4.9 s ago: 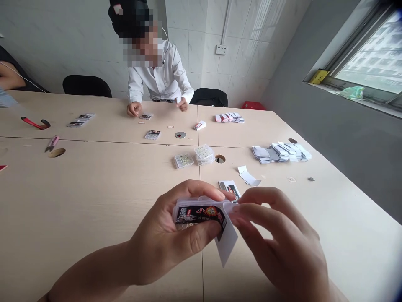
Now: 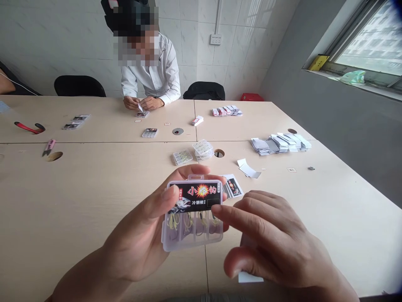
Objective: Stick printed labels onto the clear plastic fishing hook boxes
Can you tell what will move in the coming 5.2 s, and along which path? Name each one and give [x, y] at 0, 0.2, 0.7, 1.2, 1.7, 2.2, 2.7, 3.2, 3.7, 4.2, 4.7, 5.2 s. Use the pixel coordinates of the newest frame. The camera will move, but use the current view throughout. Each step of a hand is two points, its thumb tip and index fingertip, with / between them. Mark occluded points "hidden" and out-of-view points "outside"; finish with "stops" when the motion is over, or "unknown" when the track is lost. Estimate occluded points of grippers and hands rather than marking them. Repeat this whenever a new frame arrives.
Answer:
clear hook box with black label: hidden hidden hidden hidden [202, 210] [203, 213] [184, 206] [164, 206] [159, 176] [160, 151] [161, 149] [162, 148]
white label backing paper: [250, 264] [250, 269] [250, 274] [250, 273] [248, 258] [254, 250] [242, 241] [224, 252] [226, 253] [226, 248] [226, 248] [226, 244]
left hand: [175, 187]/[204, 172] [180, 184]/[206, 171] [187, 180]/[209, 171] [184, 173]/[214, 174] [185, 173]/[217, 178] [187, 176]/[220, 184] [186, 186]/[190, 185] [167, 208]/[160, 187] [160, 174]/[159, 166] [160, 151]/[157, 147] stops
right hand: [225, 276]/[214, 215] [223, 279]/[212, 218] [220, 275]/[207, 217] [219, 266]/[208, 214] [223, 245]/[213, 194] [230, 234]/[221, 187] [228, 210]/[220, 199] [218, 230]/[208, 218] [221, 230]/[210, 218] [221, 227]/[211, 216] stops

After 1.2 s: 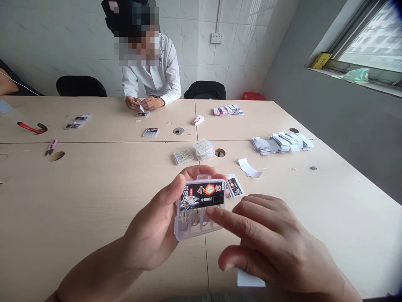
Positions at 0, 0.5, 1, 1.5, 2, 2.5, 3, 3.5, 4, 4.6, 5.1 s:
clear hook box with black label: hidden [201, 210] [202, 214] [184, 205] [164, 206] [159, 176] [161, 150] [162, 148] stops
white label backing paper: [251, 273] [249, 259] [254, 250] [243, 241] [225, 251] [227, 252] [227, 248] [227, 248] [227, 244] [225, 242] [223, 241]
left hand: [184, 173]/[214, 174] [184, 172]/[217, 177] [187, 175]/[220, 184] [187, 185]/[190, 184] [168, 207]/[161, 187] [161, 174]/[160, 166] [161, 151]/[158, 147] stops
right hand: [219, 266]/[209, 214] [223, 245]/[214, 194] [231, 234]/[221, 186] [229, 210]/[221, 199] [219, 230]/[209, 217] [222, 230]/[211, 218] [222, 226]/[212, 216] [222, 226]/[212, 217] [222, 225]/[213, 216] [234, 230]/[216, 224] [231, 230]/[216, 221]

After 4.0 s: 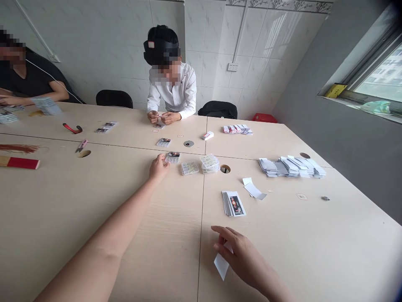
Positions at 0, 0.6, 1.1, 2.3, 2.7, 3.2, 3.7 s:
white label backing paper: [222, 264] [220, 262] [218, 261] [238, 213] [262, 192] [260, 193] [262, 191]
clear plastic hook box: [190, 167] [190, 167] [190, 167] [189, 166] [187, 165] [185, 161] [184, 158]
left hand: [170, 161]/[167, 156] [171, 161]/[170, 157] [169, 160]/[167, 156] [186, 169]/[186, 161] [183, 166]/[183, 159] [181, 163]/[180, 155] [180, 161]/[178, 152]
right hand: [219, 242]/[211, 232] [230, 250]/[212, 241] [228, 250]/[213, 238] [240, 209]/[237, 207] [259, 198]/[263, 190] [258, 199]/[262, 195] [261, 198]/[267, 193]

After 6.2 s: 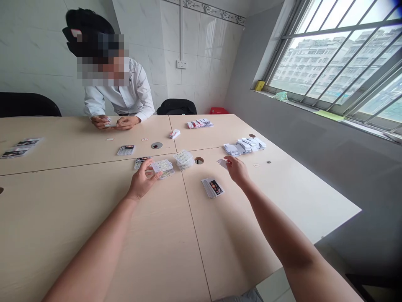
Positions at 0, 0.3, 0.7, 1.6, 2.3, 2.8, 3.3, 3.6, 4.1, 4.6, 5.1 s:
white label backing paper: [223, 163] [222, 169] [228, 175] [218, 186] [215, 189] [213, 193] [212, 195] [214, 199] [213, 196] [212, 196] [213, 192]
curled white backing paper strip: [223, 164] [222, 170] [229, 177] [226, 192] [221, 189] [216, 192] [216, 194] [217, 197] [217, 195] [215, 195] [214, 191]
clear plastic hook box: [161, 166] [162, 165] [176, 174] [205, 186] [204, 195] [207, 202] [196, 194] [190, 190] stops
left hand: [158, 168]/[155, 160] [157, 168]/[154, 160] [172, 177]/[172, 169] [214, 186]/[212, 180] [212, 189]/[213, 191] [214, 196]/[214, 195] [214, 196]/[213, 201] [223, 203]/[221, 205] [222, 197]/[220, 205] [217, 193]/[219, 202] [212, 190]/[212, 184]
right hand: [222, 163]/[224, 159] [221, 172]/[223, 168] [225, 172]/[227, 170] [216, 182]/[214, 178] [213, 192]/[210, 191] [213, 194]/[210, 194] [215, 194]/[213, 191] [215, 198]/[210, 194] [217, 197]/[209, 193] [218, 194]/[210, 191] [218, 189]/[212, 188]

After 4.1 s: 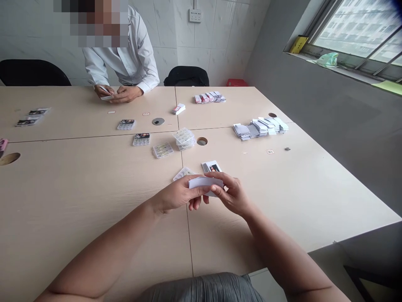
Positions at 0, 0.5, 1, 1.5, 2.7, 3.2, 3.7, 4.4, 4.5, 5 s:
white label backing paper: [206, 185] [204, 184] [206, 180] [205, 179] [203, 176] [221, 152] [244, 119] [236, 128] stops
curled white backing paper strip: [207, 186] [206, 185] [207, 180] [206, 180] [203, 177] [221, 153] [244, 120] [237, 129] stops
left hand: [215, 188]/[213, 194] [210, 182]/[212, 191] [205, 178]/[208, 171] [202, 173]/[205, 172] [206, 183]/[205, 172] [208, 185]/[207, 166] [214, 197]/[220, 184] [212, 190]/[215, 183] stops
right hand: [208, 187]/[202, 180] [210, 183]/[204, 178] [212, 178]/[207, 174] [209, 186]/[209, 173] [214, 183]/[212, 183] [229, 162]/[228, 159] [243, 128]/[246, 125] [237, 136]/[241, 132] [237, 136]/[240, 132] unknown

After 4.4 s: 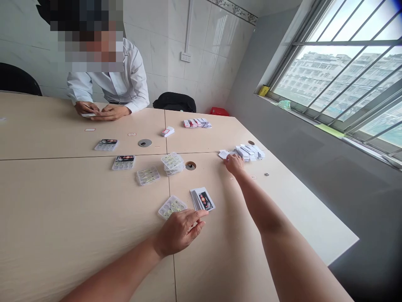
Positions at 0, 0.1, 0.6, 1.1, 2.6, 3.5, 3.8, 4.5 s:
clear plastic hook box: [172, 208] [172, 208] [172, 208] [172, 208] [172, 208] [172, 208] [172, 208] [187, 214]
stack of printed labels: [202, 200] [202, 200] [202, 200] [202, 200] [202, 200] [201, 203] [200, 202] [210, 192]
left hand: [204, 225]/[207, 216] [204, 225]/[206, 216] [204, 224]/[206, 217] [204, 224]/[205, 217] [203, 224]/[204, 218] [197, 212]/[198, 205] [196, 209]/[196, 200] [196, 211]/[196, 196]

